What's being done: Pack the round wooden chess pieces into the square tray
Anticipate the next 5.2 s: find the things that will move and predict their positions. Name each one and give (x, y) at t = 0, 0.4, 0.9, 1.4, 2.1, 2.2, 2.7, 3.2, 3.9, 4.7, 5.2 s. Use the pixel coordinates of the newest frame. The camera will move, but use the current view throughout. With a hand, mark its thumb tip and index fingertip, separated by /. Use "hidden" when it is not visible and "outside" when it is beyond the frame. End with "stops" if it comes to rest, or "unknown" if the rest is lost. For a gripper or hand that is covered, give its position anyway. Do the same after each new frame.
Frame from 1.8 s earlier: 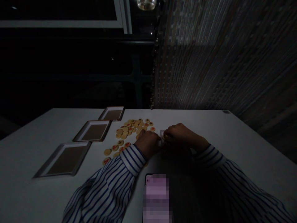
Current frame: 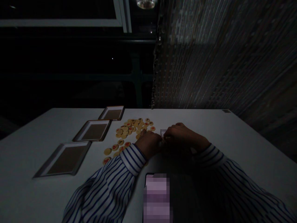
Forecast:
right hand: (168, 140)/(168, 140) (168, 139)/(167, 140) (168, 139)/(166, 138) (170, 125)/(170, 127) (171, 122)/(170, 122) (171, 122)/(170, 122) (174, 120)/(171, 120) (173, 120)/(170, 120) (169, 123)/(166, 121) (169, 124)/(165, 121) (170, 122)/(167, 119)

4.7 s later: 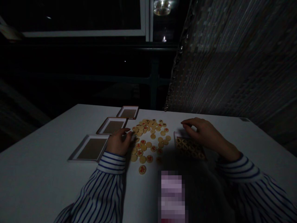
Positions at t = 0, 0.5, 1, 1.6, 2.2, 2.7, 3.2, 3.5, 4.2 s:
round wooden chess piece with dark character: hidden hidden hidden hidden (136, 126) (130, 127) (126, 127) (125, 131) hidden
left hand: (131, 132)/(130, 130) (131, 133)/(130, 129) (130, 134)/(129, 129) (130, 134)/(131, 129) (127, 132)/(127, 126) (132, 130)/(129, 125) (128, 129)/(126, 125) (126, 133)/(125, 129) (128, 136)/(129, 138)
right hand: (186, 126)/(181, 124) (187, 125)/(183, 122) (162, 127)/(160, 127) (141, 130)/(140, 128) (137, 127)/(137, 126) (130, 125)/(130, 125) (132, 122)/(132, 124) (140, 123)/(138, 124) (139, 128)/(138, 129)

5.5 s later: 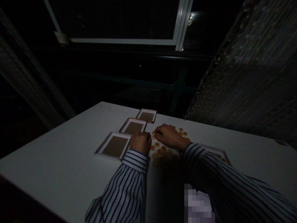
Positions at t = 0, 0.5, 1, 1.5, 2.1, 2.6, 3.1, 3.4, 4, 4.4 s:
round wooden chess piece with red character: (154, 134) (155, 132) (156, 133) (157, 133) (165, 139) (167, 143) hidden hidden hidden hidden
left hand: (150, 138)/(150, 138) (155, 137)/(153, 130) (157, 137)/(156, 131) (157, 133)/(156, 132) (152, 132)/(151, 131) (151, 135)/(151, 133) (151, 137)/(151, 133) (151, 136)/(151, 133) (152, 137)/(152, 132) (158, 137)/(156, 130)
right hand: (157, 135)/(156, 135) (157, 132)/(155, 132) (158, 133)/(156, 131) (159, 135)/(156, 132) (166, 142)/(163, 137) (168, 145)/(167, 143) (167, 141)/(166, 140) (163, 140)/(161, 137) (162, 136)/(160, 134) (161, 132)/(159, 133)

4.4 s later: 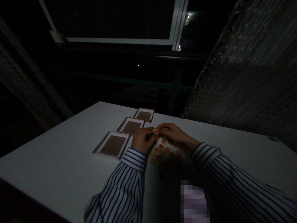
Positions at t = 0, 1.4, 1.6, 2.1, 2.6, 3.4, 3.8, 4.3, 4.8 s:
round wooden chess piece with red character: hidden hidden hidden hidden hidden (162, 133) (148, 131) stops
left hand: (155, 136)/(154, 129) (144, 140)/(143, 142) (143, 142)/(143, 142) (143, 143)/(144, 142) (148, 138)/(147, 137) (143, 133)/(142, 130) stops
right hand: (158, 131)/(157, 131) (161, 134)/(160, 134) (161, 133)/(160, 133) (167, 130)/(166, 130) (170, 132)/(167, 130) (162, 133)/(162, 132) (150, 132)/(150, 132) (148, 132)/(148, 133) (160, 126)/(158, 125)

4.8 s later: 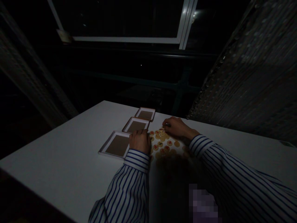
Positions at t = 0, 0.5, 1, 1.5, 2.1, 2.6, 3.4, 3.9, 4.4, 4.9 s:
round wooden chess piece with red character: hidden (166, 130) (157, 125) (157, 126) (157, 126) (157, 126) hidden hidden hidden hidden
left hand: (148, 136)/(148, 131) (149, 136)/(149, 134) (150, 136)/(149, 133) (151, 136)/(151, 134) (152, 136)/(151, 134) (155, 136)/(156, 134) (167, 120)/(166, 117) (170, 122)/(170, 118) (176, 122)/(176, 119) (178, 120)/(177, 119)
right hand: (165, 127)/(163, 125) (168, 131)/(167, 130) (158, 126)/(158, 125) (159, 126)/(159, 127) (163, 129)/(161, 129) (185, 122)/(180, 121) (179, 130)/(177, 128) (177, 125)/(176, 125) (181, 121)/(179, 122) (182, 119)/(179, 120)

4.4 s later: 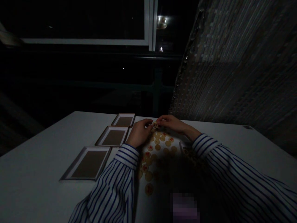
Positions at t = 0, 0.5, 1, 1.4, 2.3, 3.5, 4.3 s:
round wooden chess piece with red character: (155, 125) (156, 124) (157, 125) (161, 123) hidden (160, 125) (160, 125)
left hand: (153, 125)/(153, 121) (154, 123)/(153, 121) (153, 123)/(152, 122) (143, 123)/(143, 121) (132, 124)/(133, 122) (142, 128)/(143, 125) (154, 134)/(156, 129)
right hand: (157, 123)/(156, 124) (157, 121)/(155, 122) (158, 127)/(154, 123) (161, 124)/(161, 123) (152, 130)/(150, 129) (163, 139)/(162, 139) (162, 138)/(161, 138)

